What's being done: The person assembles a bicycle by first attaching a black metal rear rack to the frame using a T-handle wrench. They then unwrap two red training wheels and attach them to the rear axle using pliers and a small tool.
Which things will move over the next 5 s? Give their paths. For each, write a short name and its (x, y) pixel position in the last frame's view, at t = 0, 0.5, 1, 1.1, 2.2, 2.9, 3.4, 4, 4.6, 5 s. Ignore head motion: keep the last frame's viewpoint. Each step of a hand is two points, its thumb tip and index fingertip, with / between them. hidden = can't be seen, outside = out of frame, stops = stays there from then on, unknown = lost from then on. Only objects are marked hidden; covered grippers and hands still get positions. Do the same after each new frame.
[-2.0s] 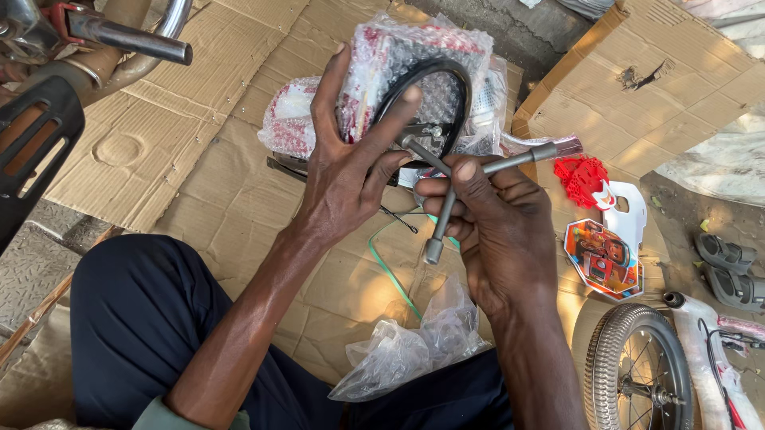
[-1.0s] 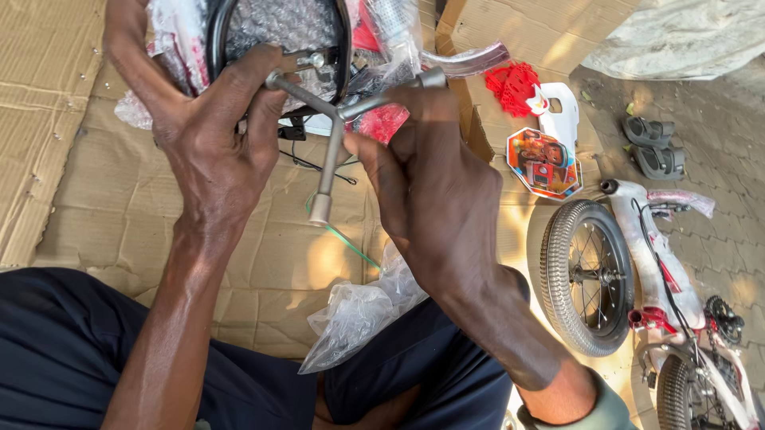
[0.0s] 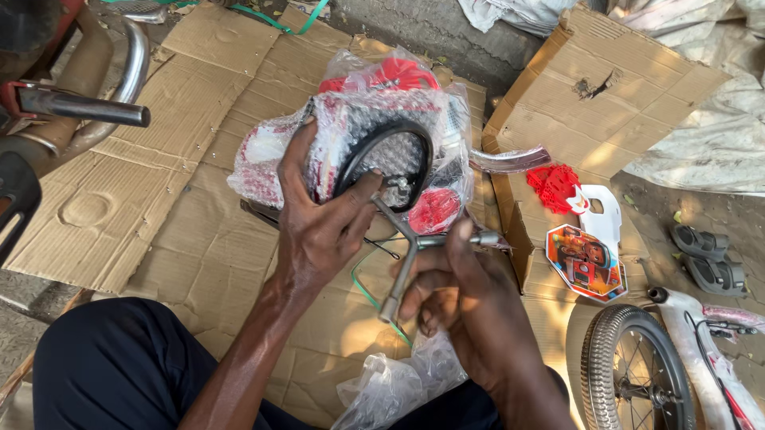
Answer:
Y-shaped metal socket wrench: (415, 240) (421, 234) (410, 232) (423, 239) (455, 227) (446, 225) (450, 223) (453, 233) stops
bubble-wrapped seat pad with backrest: (377, 146) (375, 144) (382, 148) (376, 149) (379, 154) (367, 150) (369, 153) (377, 160) stops
left hand: (370, 208)/(374, 181) (371, 202)/(375, 180) (374, 208)/(378, 183) (374, 208)/(378, 184) (380, 198)/(313, 128) (366, 188)/(297, 124) (373, 194)/(300, 131) (377, 201)/(312, 138) stops
right hand: (461, 223)/(405, 273) (448, 226)/(415, 262) (406, 234)/(422, 257) (450, 214)/(422, 252) (465, 236)/(454, 202) (442, 240)/(454, 242) (445, 223)/(472, 218) (464, 224)/(463, 229) (457, 220)/(436, 245) (459, 230)/(468, 217)

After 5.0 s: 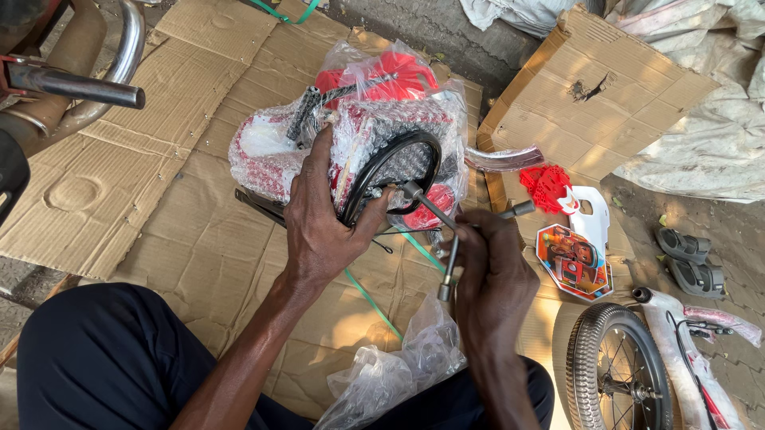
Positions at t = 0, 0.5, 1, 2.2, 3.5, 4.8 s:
Y-shaped metal socket wrench: (459, 229) (459, 232) (455, 237) (428, 260) (436, 242) (431, 234)
left hand: (384, 198)/(324, 130) (387, 202)/(324, 138) (384, 204)/(327, 140) (381, 206)/(332, 130) (384, 213)/(398, 190) (375, 198)/(368, 137)
right hand: (464, 226)/(473, 213) (478, 214)/(444, 256) (455, 252)/(468, 214) (424, 258)/(405, 206) (453, 216)/(413, 236) (435, 234)/(418, 250)

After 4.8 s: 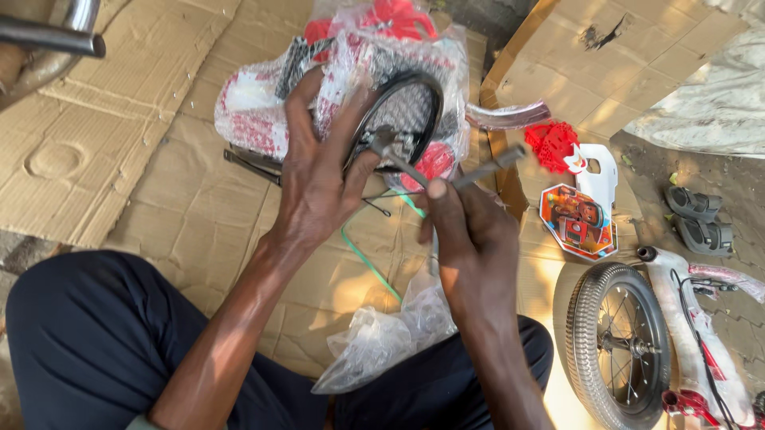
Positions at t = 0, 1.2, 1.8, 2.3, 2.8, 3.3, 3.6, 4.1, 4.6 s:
Y-shaped metal socket wrench: (435, 191) (383, 258) stops
bubble-wrapped seat pad with backrest: (385, 98) (414, 127) (360, 135) (349, 146) (338, 145) (345, 152) stops
black metal rear rack: (253, 165) (457, 129) (373, 141) (376, 160) (386, 165) (396, 195) (396, 196) (406, 206) (415, 220)
left hand: (375, 151)/(366, 80) (291, 173)/(249, 187) (317, 123)/(330, 125) (317, 125)/(312, 137) (347, 159)/(320, 132) (348, 168)/(327, 133) (344, 163)/(328, 135) stops
right hand: (439, 184)/(421, 204) (503, 92)/(470, 88) (397, 114)/(434, 99) (454, 142)/(382, 142) (373, 160)/(367, 143) (376, 159)/(370, 145) (376, 157)/(384, 153) (373, 168)/(373, 161) (375, 157)/(363, 151)

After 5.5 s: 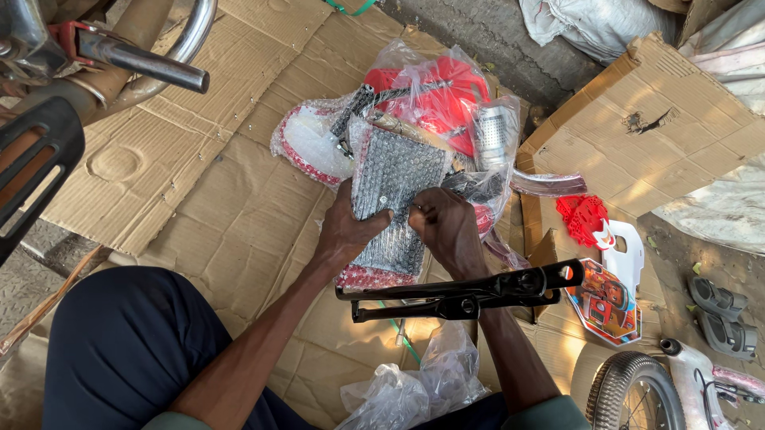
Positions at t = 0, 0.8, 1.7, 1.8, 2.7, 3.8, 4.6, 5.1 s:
black metal rear rack: (454, 296) (434, 349) (424, 348) stops
right hand: (415, 215)/(420, 211) (395, 208)/(387, 198) (394, 197)/(397, 192) (389, 208)/(395, 204) (383, 205)/(393, 196) (377, 203)/(388, 200) (389, 205)/(388, 197) (435, 336)/(441, 294)

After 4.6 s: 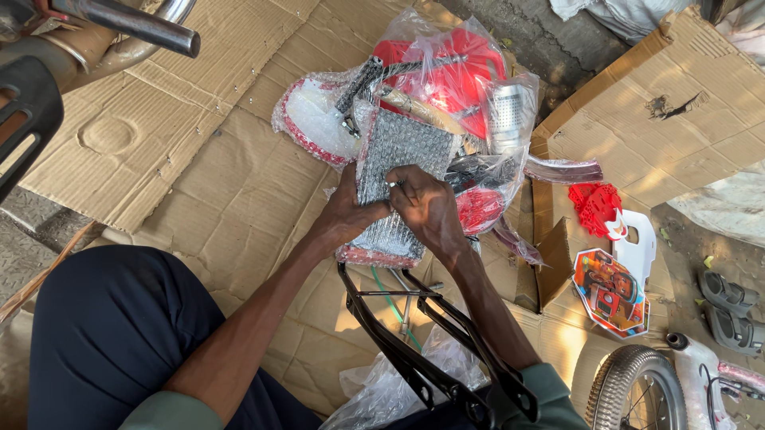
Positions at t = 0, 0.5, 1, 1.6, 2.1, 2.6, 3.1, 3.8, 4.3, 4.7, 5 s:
bubble-wrapped seat pad with backrest: (397, 185) (399, 184) (417, 173) (420, 179) (430, 180) (427, 189) (421, 207) (425, 200) (424, 203) (374, 177) (341, 171)
black metal rear rack: (428, 340) (429, 336) (434, 168) (444, 177) (451, 174) (454, 180) (451, 191) (448, 186) (447, 188) (386, 153) (344, 144)
small silver nut: (392, 184) hidden hidden hidden hidden hidden hidden hidden hidden (482, 204) (410, 227)
left hand: (391, 203)/(369, 154) (391, 205)/(373, 156) (391, 194)/(377, 149) (382, 188)/(385, 146) (425, 203)/(388, 90) (444, 179)/(433, 101) (443, 172)/(432, 117) (435, 176)/(391, 116) (427, 178)/(418, 162) (371, 134)/(339, 142) (319, 120)/(310, 118)
right hand: (394, 188)/(393, 179) (437, 324)/(445, 282) (464, 186)/(462, 213) (464, 166)/(515, 130) (483, 130)/(490, 122) (487, 127)/(491, 139) (485, 130)/(483, 145) (475, 165)/(468, 163) (468, 168)/(462, 174) (476, 201)/(472, 183) (410, 235)/(409, 219)

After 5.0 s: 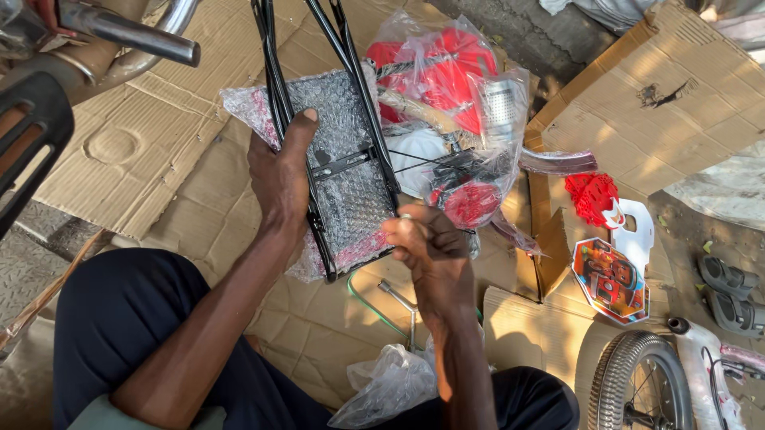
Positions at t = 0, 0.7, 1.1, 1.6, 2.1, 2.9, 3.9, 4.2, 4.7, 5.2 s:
bubble-wrapped seat pad with backrest: (335, 165) (345, 167) (348, 164) (350, 164) (350, 165) (356, 168) (358, 167) (354, 169) (359, 168) (360, 170)
black metal rear rack: (335, 137) (343, 147) (347, 144) (349, 145) (351, 145) (357, 149) (361, 152) (356, 152) (361, 153) (364, 151)
small silver nut: (404, 217) (342, 181) (345, 181) (345, 182) (346, 183) (348, 185) (355, 185) stops
left hand: (311, 116)/(303, 117) (319, 125)/(316, 125) (323, 126)/(320, 129) (328, 129)/(324, 129) (329, 129)/(325, 130) (336, 136)/(331, 138) (341, 139)/(335, 143) (339, 138)/(333, 135) stops
right hand: (404, 225)/(402, 210) (341, 192)/(348, 175) (343, 192)/(348, 173) (345, 192)/(348, 174) (346, 191)/(348, 174) (350, 193)/(356, 179) (353, 191)/(359, 201) (348, 193)/(361, 213) (353, 195)/(363, 210) (355, 191)/(362, 188)

